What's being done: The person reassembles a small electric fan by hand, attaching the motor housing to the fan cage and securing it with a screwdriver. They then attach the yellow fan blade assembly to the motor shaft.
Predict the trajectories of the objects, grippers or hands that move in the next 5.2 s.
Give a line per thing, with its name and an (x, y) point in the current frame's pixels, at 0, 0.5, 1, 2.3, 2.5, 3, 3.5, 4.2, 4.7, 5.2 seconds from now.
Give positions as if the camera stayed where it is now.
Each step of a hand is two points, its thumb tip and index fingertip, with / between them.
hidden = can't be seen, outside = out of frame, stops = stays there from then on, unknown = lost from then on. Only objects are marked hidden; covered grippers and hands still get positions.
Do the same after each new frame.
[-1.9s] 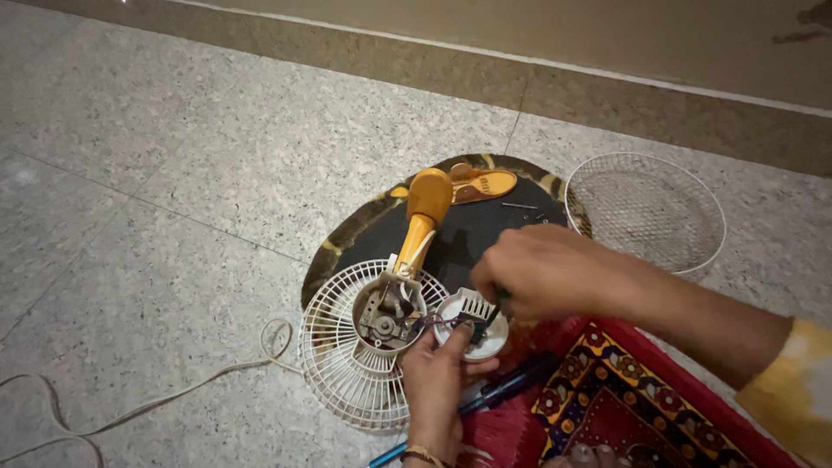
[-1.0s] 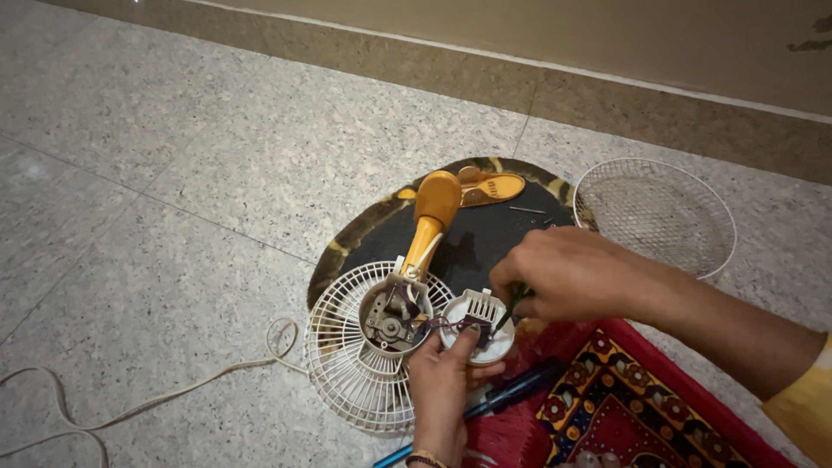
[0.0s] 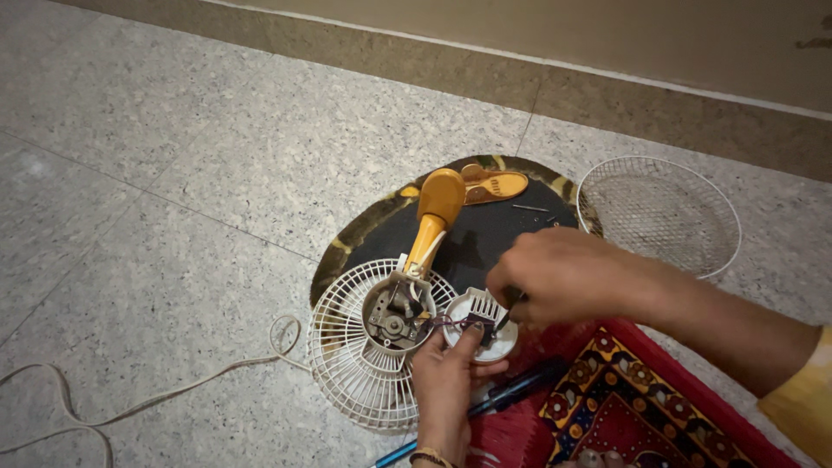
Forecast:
small green-handled screwdriver: (512, 307) (500, 323) (508, 320) (488, 304) (485, 306) (481, 310) (477, 313) stops
right hand: (522, 318)/(508, 308) (509, 309)/(505, 309) (510, 309)/(511, 302) (498, 317)/(485, 307) (495, 314)/(483, 306) (496, 311)/(497, 309) (493, 314)/(476, 301) (484, 292)/(489, 282) (487, 313)/(484, 309) (492, 302)/(493, 292)

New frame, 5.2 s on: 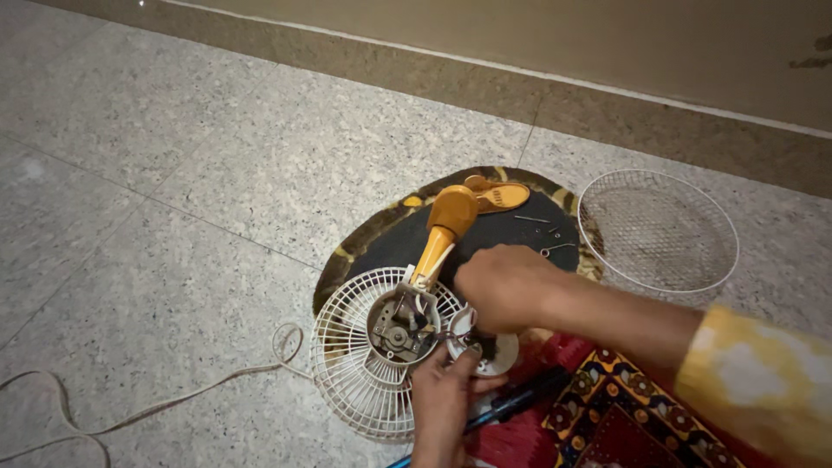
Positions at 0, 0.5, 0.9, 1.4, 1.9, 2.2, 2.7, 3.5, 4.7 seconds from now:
small green-handled screwdriver: (473, 324) hidden hidden hidden (489, 315) (477, 326) hidden hidden hidden
right hand: (494, 314)/(494, 304) (494, 317)/(490, 316) (488, 317)/(499, 302) (494, 322)/(498, 322) (506, 337)/(502, 318) (496, 321)/(489, 315) (492, 313)/(500, 307) (492, 319)/(491, 318) (493, 317)/(500, 312)

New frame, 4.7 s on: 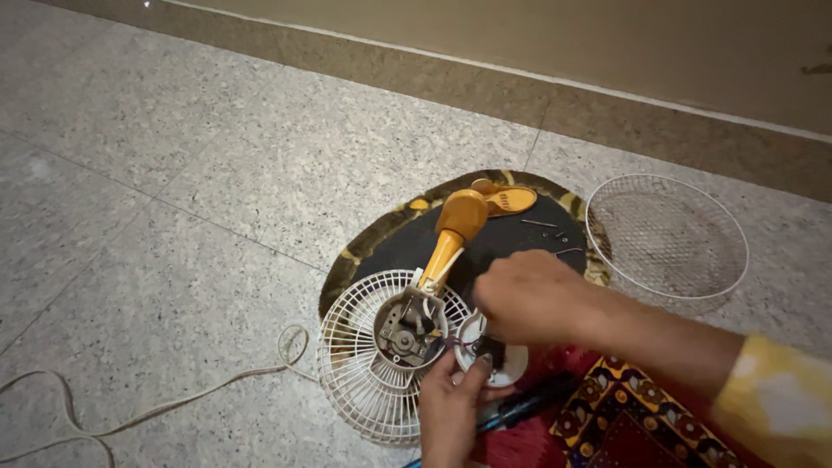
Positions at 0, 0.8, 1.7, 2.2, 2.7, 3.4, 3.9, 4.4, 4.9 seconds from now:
right hand: (501, 320)/(509, 315) (500, 337)/(501, 329) (508, 332)/(516, 322) (512, 342)/(506, 329) (512, 335)/(494, 332) (518, 329)/(506, 327) (517, 325)/(502, 325) (513, 330)/(492, 321) (510, 344)/(502, 331)

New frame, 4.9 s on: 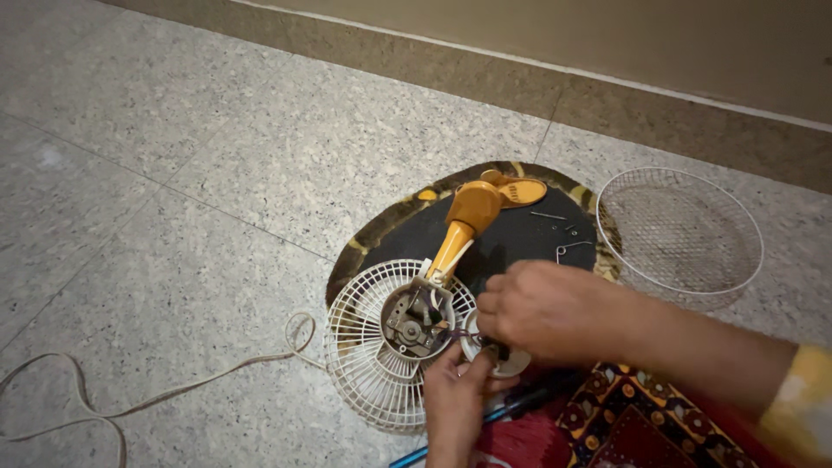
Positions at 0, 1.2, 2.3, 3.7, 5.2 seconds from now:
small green-handled screwdriver: hidden (540, 315) (543, 301) (545, 319) (524, 331)
left hand: (491, 352)/(495, 336) (474, 347)/(491, 346) (478, 355)/(488, 342) (483, 345)/(495, 337) (488, 344)/(499, 332)
right hand: (516, 336)/(508, 322) (534, 330)/(524, 318) (544, 319)/(529, 303) (550, 332)/(531, 318) (543, 324)/(541, 324)

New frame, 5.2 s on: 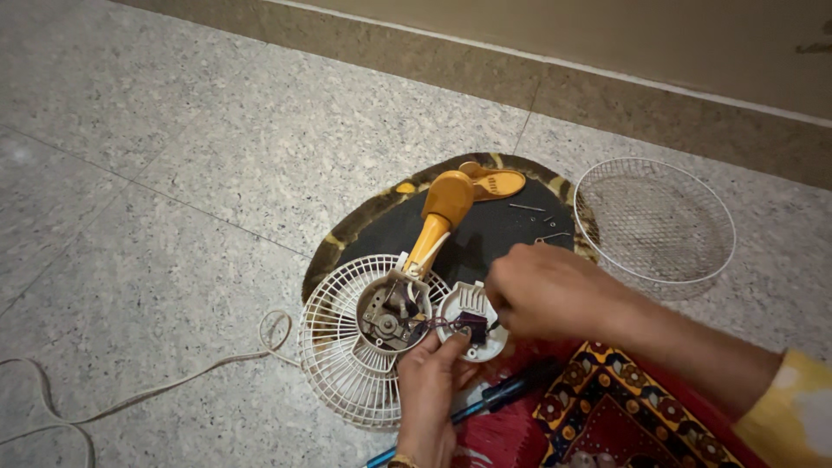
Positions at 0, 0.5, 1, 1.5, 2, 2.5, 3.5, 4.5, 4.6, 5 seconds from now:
small green-handled screwdriver: (497, 322) (498, 325) (504, 320) (515, 312) (502, 321) hidden hidden hidden hidden hidden
right hand: (515, 315)/(513, 315) (513, 319)/(512, 312) (521, 321)/(506, 310) (515, 332)/(503, 312) (517, 324)/(503, 311) (503, 354)/(500, 326) (528, 335)/(533, 325) (519, 331)/(519, 304) (510, 329)/(520, 312) (512, 320)/(525, 304)

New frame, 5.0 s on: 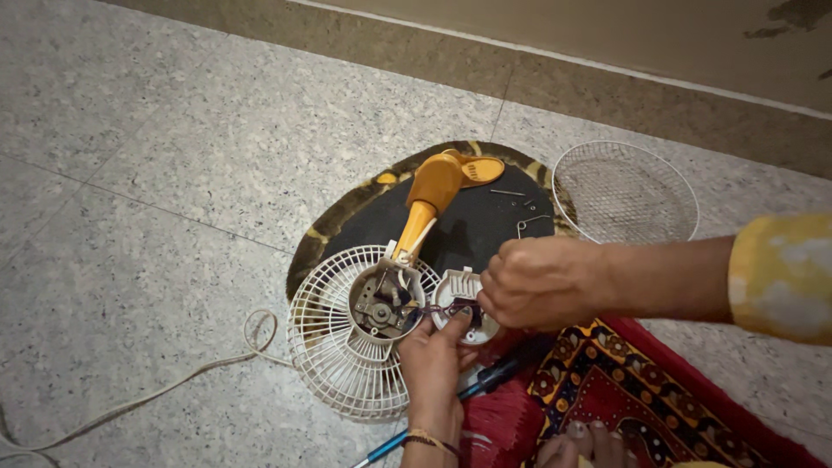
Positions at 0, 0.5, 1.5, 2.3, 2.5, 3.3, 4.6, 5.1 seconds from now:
small green-handled screwdriver: hidden (489, 307) (452, 297) (451, 300) (453, 300) (452, 301) hidden (482, 252)
left hand: (465, 313)/(467, 308) (463, 316)/(463, 308) (456, 323)/(461, 314) (457, 324)/(461, 317) (459, 323)/(461, 315) (457, 324)/(461, 317) (459, 323)/(459, 309) (438, 323)/(457, 318)
right hand: (507, 300)/(518, 283) (524, 304)/(535, 292) (469, 287)/(466, 283) (467, 288)/(474, 282) (470, 289)/(472, 282) (470, 289)/(480, 284) (466, 311)/(473, 292) (487, 262)/(497, 261)

